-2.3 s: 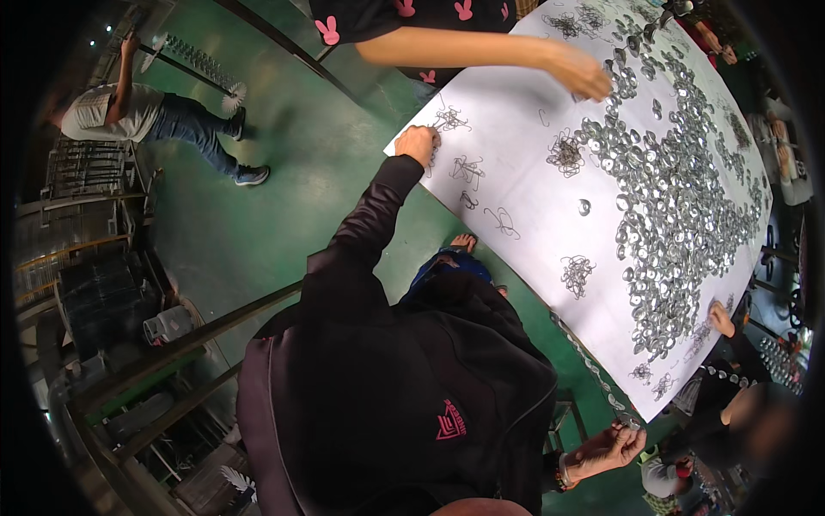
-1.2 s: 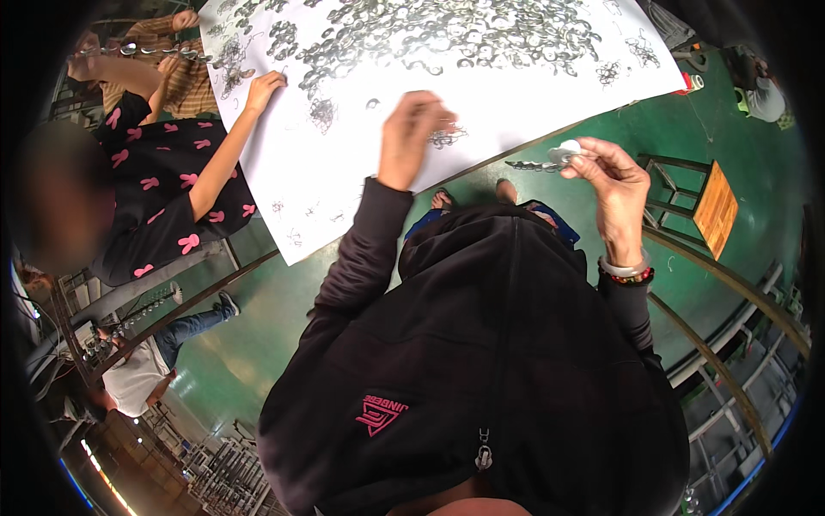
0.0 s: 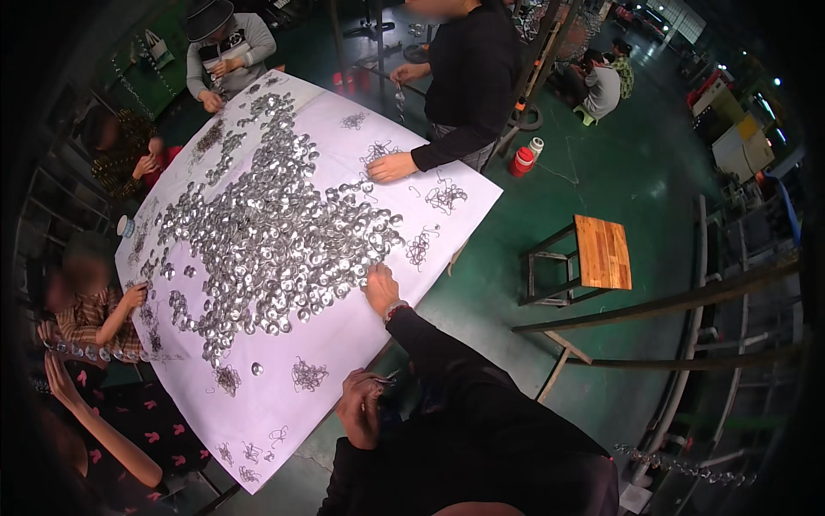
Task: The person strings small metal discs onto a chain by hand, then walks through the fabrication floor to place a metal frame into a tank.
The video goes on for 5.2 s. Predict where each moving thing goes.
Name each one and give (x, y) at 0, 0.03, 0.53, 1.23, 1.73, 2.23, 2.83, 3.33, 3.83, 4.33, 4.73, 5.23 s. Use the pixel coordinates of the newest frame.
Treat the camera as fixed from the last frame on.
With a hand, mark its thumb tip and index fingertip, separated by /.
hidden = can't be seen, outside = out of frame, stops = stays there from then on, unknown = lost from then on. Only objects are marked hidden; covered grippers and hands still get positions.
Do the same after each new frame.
chain of metal discs: (384, 382) (386, 383) (380, 379) (347, 405) (344, 430) (342, 410) (366, 384) (372, 391) (420, 363) (457, 338) (466, 337) (472, 335)
small metal disc: hidden hidden (364, 339) (358, 382) (364, 420) (354, 397) hidden hidden hidden hidden hidden hidden
small metal disc: hidden hidden hidden hidden hidden hidden hidden hidden (425, 343) (459, 333) (470, 352) (477, 345)
thin wire hook: hidden hidden hidden hidden hidden (293, 379) (364, 380) (372, 385) hidden hidden hidden hidden
left hand: (376, 385)/(376, 387) (375, 386)/(375, 388) (365, 379)/(364, 377) (296, 395)/(286, 388) (223, 392)/(222, 387) (288, 390)/(295, 384) (353, 386)/(356, 378) (371, 395)/(368, 391) (417, 359)/(414, 355) (435, 332)/(431, 321) (413, 235)/(412, 234) (419, 239)/(416, 238)
right hand: (366, 288)/(371, 273) (368, 287)/(371, 274) (370, 338)/(367, 326) (363, 383)/(358, 368) (364, 417)/(365, 405) (365, 398)/(360, 386) (375, 378)/(370, 371) (390, 275)/(390, 270) (434, 352)/(431, 330) (470, 337)/(469, 326) (478, 356)/(479, 346) (484, 350)/(486, 342)

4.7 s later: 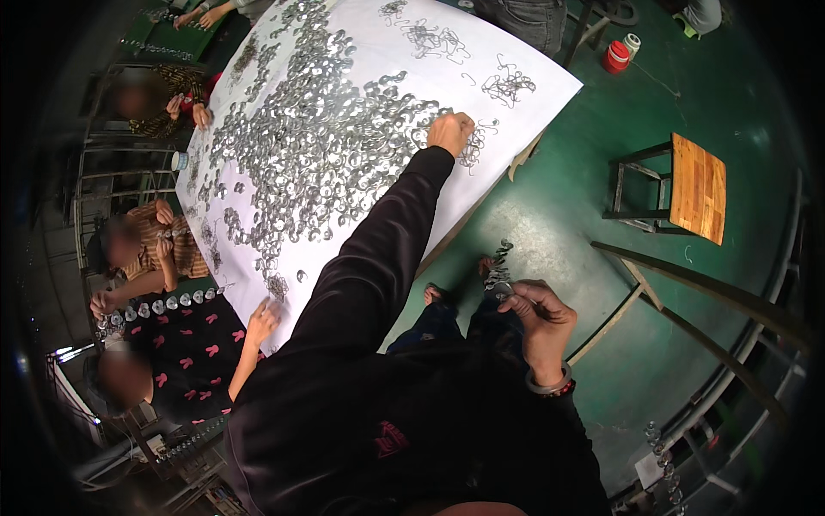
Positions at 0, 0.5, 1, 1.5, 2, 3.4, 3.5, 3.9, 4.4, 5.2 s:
chain of metal discs: (500, 271) (509, 269) (494, 259) (509, 255) (504, 263) hidden hidden (466, 253) (481, 248) (490, 250)
small metal disc: (501, 290) (513, 283) (499, 274) (515, 267) (508, 262) hidden hidden hidden hidden hidden
small metal disc: hidden hidden hidden hidden hidden (428, 147) (426, 143) (467, 232) (500, 243) (516, 234)
left hand: (467, 125)/(465, 123) (475, 129)/(472, 127) (436, 156)/(430, 156) (478, 130)/(486, 126) (455, 124)/(452, 120) (435, 294)/(436, 289) (434, 291)/(434, 285) (460, 257)/(454, 243) (463, 206)/(460, 195) (491, 180)/(493, 172)
right hand: (511, 297)/(514, 286) (520, 291)/(523, 281) (512, 280)/(513, 269) (525, 275)/(528, 263) (519, 267)/(525, 247) (439, 144)/(425, 137) (436, 142)/(424, 135) (479, 238)/(473, 215) (511, 251)/(510, 237) (530, 242)/(539, 221)

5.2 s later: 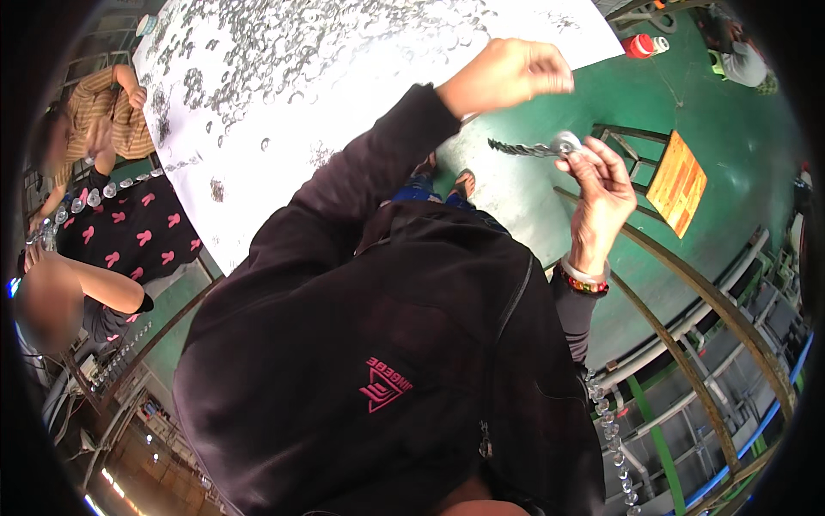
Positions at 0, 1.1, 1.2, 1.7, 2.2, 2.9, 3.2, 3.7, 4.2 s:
chain of metal discs: (531, 150) (466, 114) (460, 110) (431, 130) (484, 126) (558, 127) (562, 137) (586, 138) (577, 150)
small metal disc: hidden hidden hidden (492, 30) (506, 56) (577, 123) (588, 151) (615, 144) (624, 144)
left hand: (563, 86)/(560, 81) (540, 146)/(543, 138) (535, 154)/(534, 145) (527, 151)/(525, 145) (529, 143)/(526, 136) (548, 125)/(545, 102) (511, 47)/(513, 45) (512, 45)/(509, 41) (620, 141)/(623, 131)
right hand: (577, 156)/(589, 141) (567, 71)/(556, 67) (522, 43)/(518, 40) (484, 37)/(491, 25) (512, 55)/(513, 47) (582, 135)/(595, 123) (591, 164)/(607, 154) (621, 159)/(631, 151) (625, 152)/(632, 143)

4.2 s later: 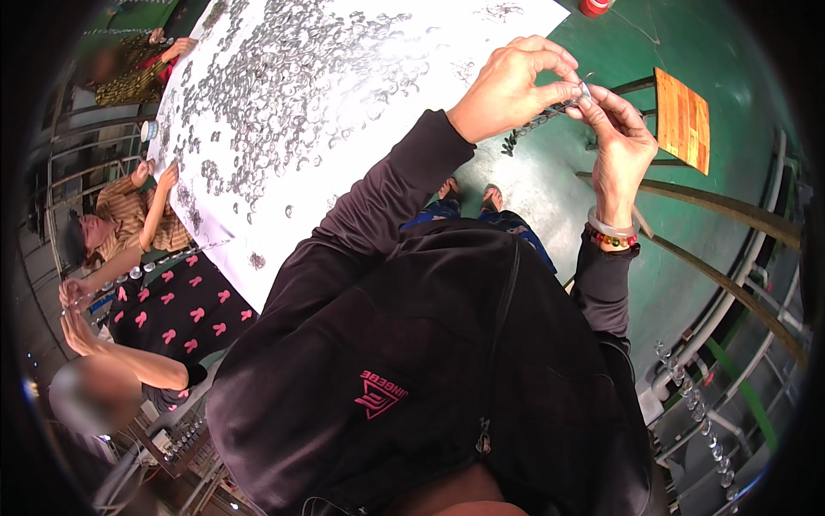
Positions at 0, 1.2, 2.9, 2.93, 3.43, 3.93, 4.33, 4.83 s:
chain of metal discs: (541, 119) hidden (527, 130) (533, 119) (536, 92) (538, 85) (557, 106) (590, 129)
small metal disc: hidden hidden (537, 96) (545, 85) (563, 48) hidden hidden hidden
left hand: (573, 90)/(573, 80) (476, 157)/(476, 159) (475, 43)/(475, 40) (477, 44)/(477, 41) (529, 26)/(530, 22) (593, 37)/(586, 22) (633, 58)/(632, 50) (692, 114)/(694, 104)
right hand: (587, 99)/(591, 88) (426, 72)/(406, 59) (549, 100)/(554, 86) (554, 93)/(559, 81) (585, 58)/(585, 46) (608, 48)/(609, 46) (649, 82)/(650, 70) (689, 130)/(691, 120)

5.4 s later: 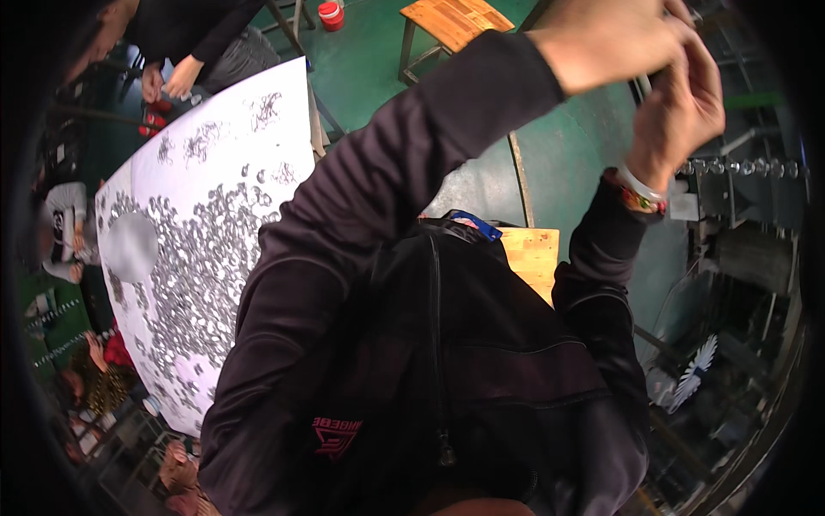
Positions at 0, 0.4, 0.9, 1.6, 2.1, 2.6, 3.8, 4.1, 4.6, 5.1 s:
chain of metal discs: (556, 126) (653, 155) (702, 159) stops
left hand: (674, 19)/(669, 6) (590, 30)/(588, 26) (525, 15)/(528, 16) (537, 16)/(539, 15) (415, 189)/(417, 188) (292, 252)/(294, 252) (277, 172)/(274, 171) (283, 165)/(280, 163) (265, 221)/(266, 222) (286, 276)/(287, 273)
right hand: (675, 42)/(682, 28) (774, 153)/(778, 145) unknown

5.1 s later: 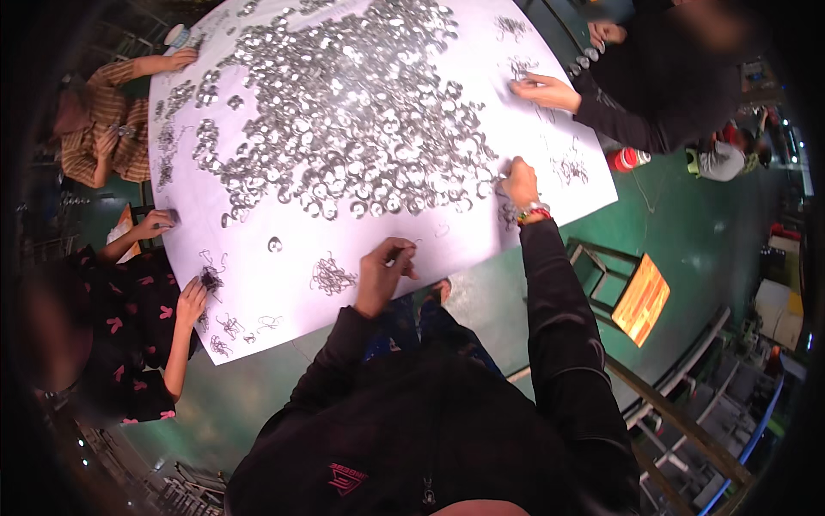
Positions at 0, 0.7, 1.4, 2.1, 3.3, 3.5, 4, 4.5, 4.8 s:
small metal disc: hidden (572, 299) (569, 450) (547, 449) hidden hidden hidden hidden hidden
left hand: (412, 250)/(414, 248) (573, 288)/(575, 283) (572, 449)/(570, 449) (554, 451)/(550, 451) (531, 426)/(537, 418) (508, 379)/(511, 374) (483, 306)/(477, 299) (434, 234)/(430, 230) (422, 239)/(420, 236)
right hand: (506, 176)/(513, 169) (568, 304)/(576, 291) (525, 468)/(523, 469) (536, 465)/(536, 465) (483, 463)/(481, 468) (498, 420)/(502, 419) (530, 246)/(535, 228) (455, 192)/(466, 184) (459, 204)/(465, 200)

